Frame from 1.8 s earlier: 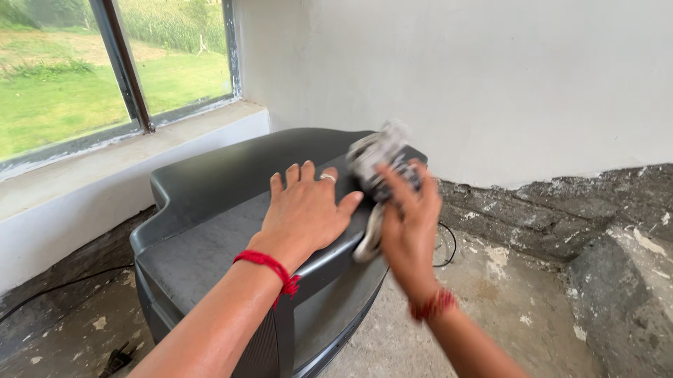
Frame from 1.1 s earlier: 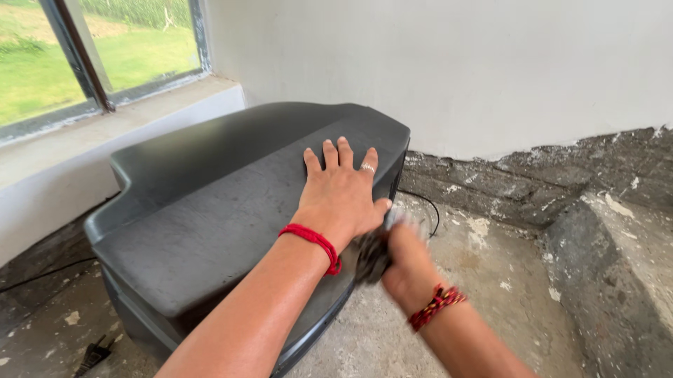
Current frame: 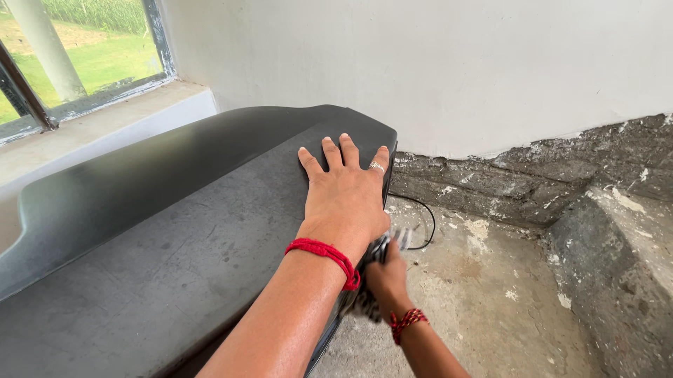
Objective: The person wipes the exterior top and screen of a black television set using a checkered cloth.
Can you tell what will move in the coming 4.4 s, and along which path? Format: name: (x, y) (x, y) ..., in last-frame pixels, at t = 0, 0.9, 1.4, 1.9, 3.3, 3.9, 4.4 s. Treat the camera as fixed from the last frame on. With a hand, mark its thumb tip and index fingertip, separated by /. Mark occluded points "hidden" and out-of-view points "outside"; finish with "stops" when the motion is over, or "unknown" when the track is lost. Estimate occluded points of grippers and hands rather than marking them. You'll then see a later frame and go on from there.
black and white checkered cloth: (372, 268) (344, 334) (391, 233) (407, 215) (383, 253) (347, 276) (334, 285)
left hand: (373, 214)/(379, 147) (377, 176)/(371, 155) (384, 168)/(379, 170) (402, 168)/(373, 162) (381, 158)/(372, 142) (356, 193)/(336, 160) (354, 202)/(323, 163)
right hand: (375, 269)/(377, 242) (350, 302)/(343, 297) (377, 237)/(377, 221) (395, 210)/(387, 187) (380, 232)/(382, 221) (349, 296)/(363, 236) (312, 350)/(333, 283)

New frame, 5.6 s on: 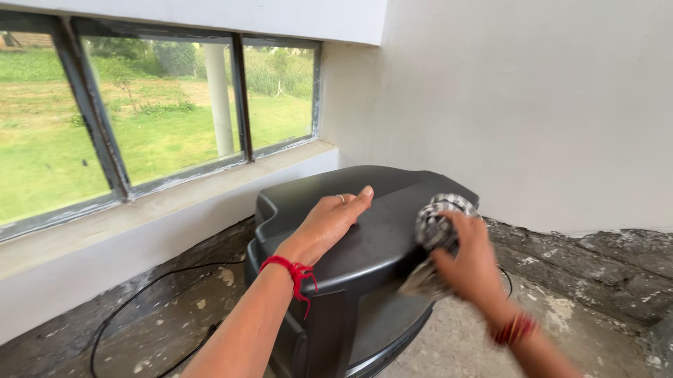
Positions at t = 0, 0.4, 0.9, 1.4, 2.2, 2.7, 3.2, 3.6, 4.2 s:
black and white checkered cloth: (437, 233) (296, 280) (350, 240) (297, 272) (274, 338) (269, 352) (284, 267) (274, 233) (326, 271)
left hand: (371, 186)/(368, 214) (320, 167)/(305, 207) (309, 168)/(296, 211) (298, 171)/(295, 212) (308, 200)/(299, 222) (325, 230)/(310, 212) (298, 201)/(287, 206) (292, 185)/(284, 196) (328, 166)/(330, 197)
right hand: (438, 255)/(439, 220) (322, 301)/(291, 270) (359, 249)/(339, 217) (282, 346)/(256, 324) outside outside (278, 335)/(262, 317) (265, 277)/(252, 251) (337, 272)/(328, 218)

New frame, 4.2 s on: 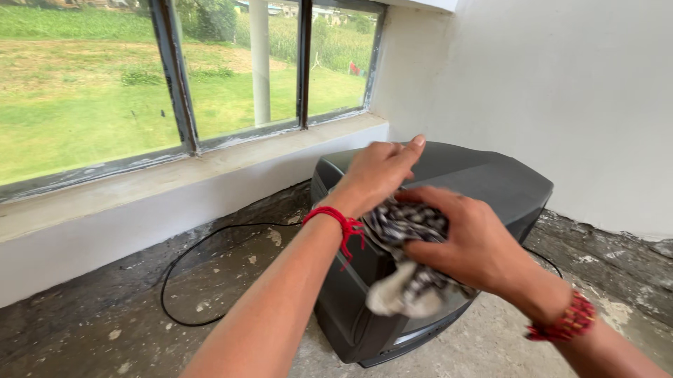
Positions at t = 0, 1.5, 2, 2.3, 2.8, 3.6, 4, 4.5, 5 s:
black and white checkered cloth: (408, 244) (441, 222) (501, 211) (444, 237) (443, 210) (422, 241) (491, 194) (477, 199) (432, 230)
left hand: (421, 139)/(410, 171) (408, 198)/(407, 184) (415, 197)/(405, 187) (406, 196)/(404, 187) (409, 173)/(404, 177) (404, 165)/(400, 182) (405, 167)/(401, 185) (400, 163)/(397, 188) (401, 160)/(396, 185)
right hand: (420, 246)/(413, 192) (469, 239)/(460, 196) (513, 224)/(505, 191) (474, 253)/(441, 219) (469, 224)/(446, 195) (465, 250)/(420, 217) (504, 204)/(482, 179) (498, 210)/(476, 184) (460, 238)/(420, 211)

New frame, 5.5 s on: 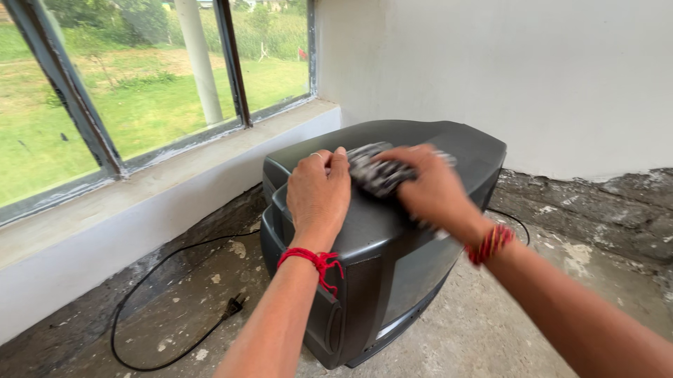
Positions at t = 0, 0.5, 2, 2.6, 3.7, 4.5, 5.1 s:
black and white checkered cloth: (383, 173) (433, 161) (361, 177) (389, 157) (404, 176) (452, 149) (419, 159)
left hand: (340, 147)/(342, 171) (340, 151)/(340, 170) (337, 136)/(306, 137) (412, 229)/(357, 130) (372, 198)/(365, 177) (338, 176)/(339, 163) (346, 178)/(334, 171)
right hand: (413, 188)/(380, 160) (446, 171)/(421, 144) (373, 187)/(346, 169) (396, 164)/(391, 138) (407, 187)/(399, 144) (449, 162)/(474, 125) (428, 172)/(433, 131)

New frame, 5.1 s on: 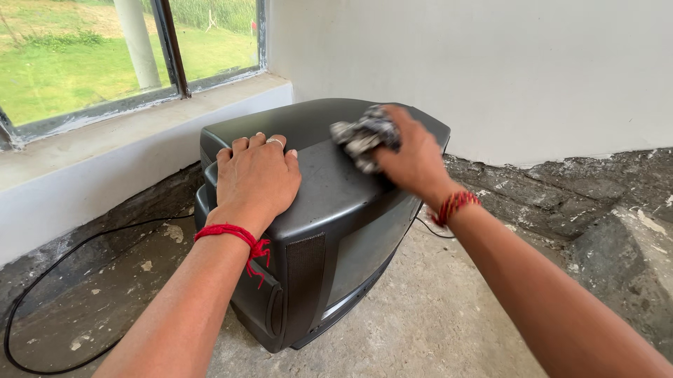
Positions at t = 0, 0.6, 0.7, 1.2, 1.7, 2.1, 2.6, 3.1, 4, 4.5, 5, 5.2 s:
black and white checkered cloth: (366, 136) (358, 132) (380, 121) (351, 139) (326, 171) (389, 138) (318, 134) (250, 179) (220, 143) (240, 237) (399, 208) (403, 207)
left hand: (290, 154)/(278, 146) (291, 151)/(277, 144) (290, 150)/(278, 144) (286, 152)/(277, 144) (287, 153)/(267, 142) (284, 151)/(262, 138) (173, 128)/(207, 145) (182, 102)/(207, 119) (127, 85)/(155, 104) (222, 92)/(238, 108) (385, 190)/(372, 184) (416, 236)/(414, 204)
right hand: (374, 150)/(381, 108) (366, 147)/(376, 101) (378, 137)/(393, 96) (381, 160)/(373, 113) (356, 190)/(324, 133) (406, 160)/(403, 113) (341, 149)/(332, 103) (295, 180)/(261, 128) (200, 200)/(188, 165) (274, 265)/(203, 264) (367, 226)/(398, 197) (352, 271)/(370, 257)

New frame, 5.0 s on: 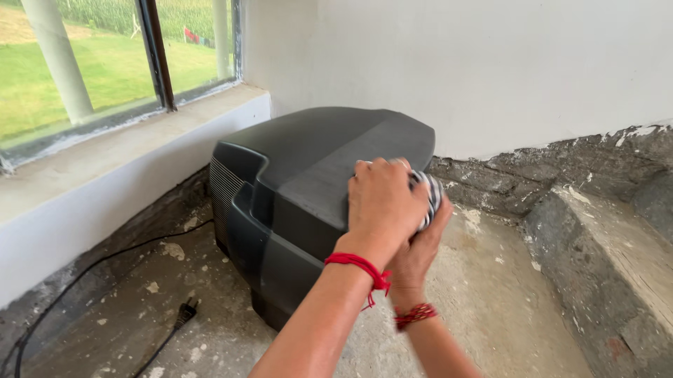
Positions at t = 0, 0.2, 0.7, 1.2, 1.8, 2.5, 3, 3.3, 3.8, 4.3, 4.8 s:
black and white checkered cloth: (427, 197) (425, 197) (422, 196) (395, 254) (407, 249) (383, 261) (392, 253) (418, 186) (413, 221) (430, 190) (409, 244)
left hand: (423, 182)/(405, 178) (441, 219)/(434, 194) (431, 187)/(412, 170) (410, 194)/(408, 155) (419, 185)/(404, 155) (433, 159)/(412, 171) (432, 191)/(410, 151) (431, 185)/(408, 153) (425, 171)/(414, 139) (429, 167)/(424, 135) (425, 175)/(428, 141)
right hand: (400, 214)/(425, 188) (376, 258)/(386, 245) (407, 214)/(414, 197) (381, 259)/(373, 254) (393, 247)/(390, 243) (393, 250)/(385, 239) (399, 233)/(378, 229) (423, 195)/(424, 181) (410, 214)/(404, 207) (421, 189)/(417, 183) (402, 226)/(393, 223)

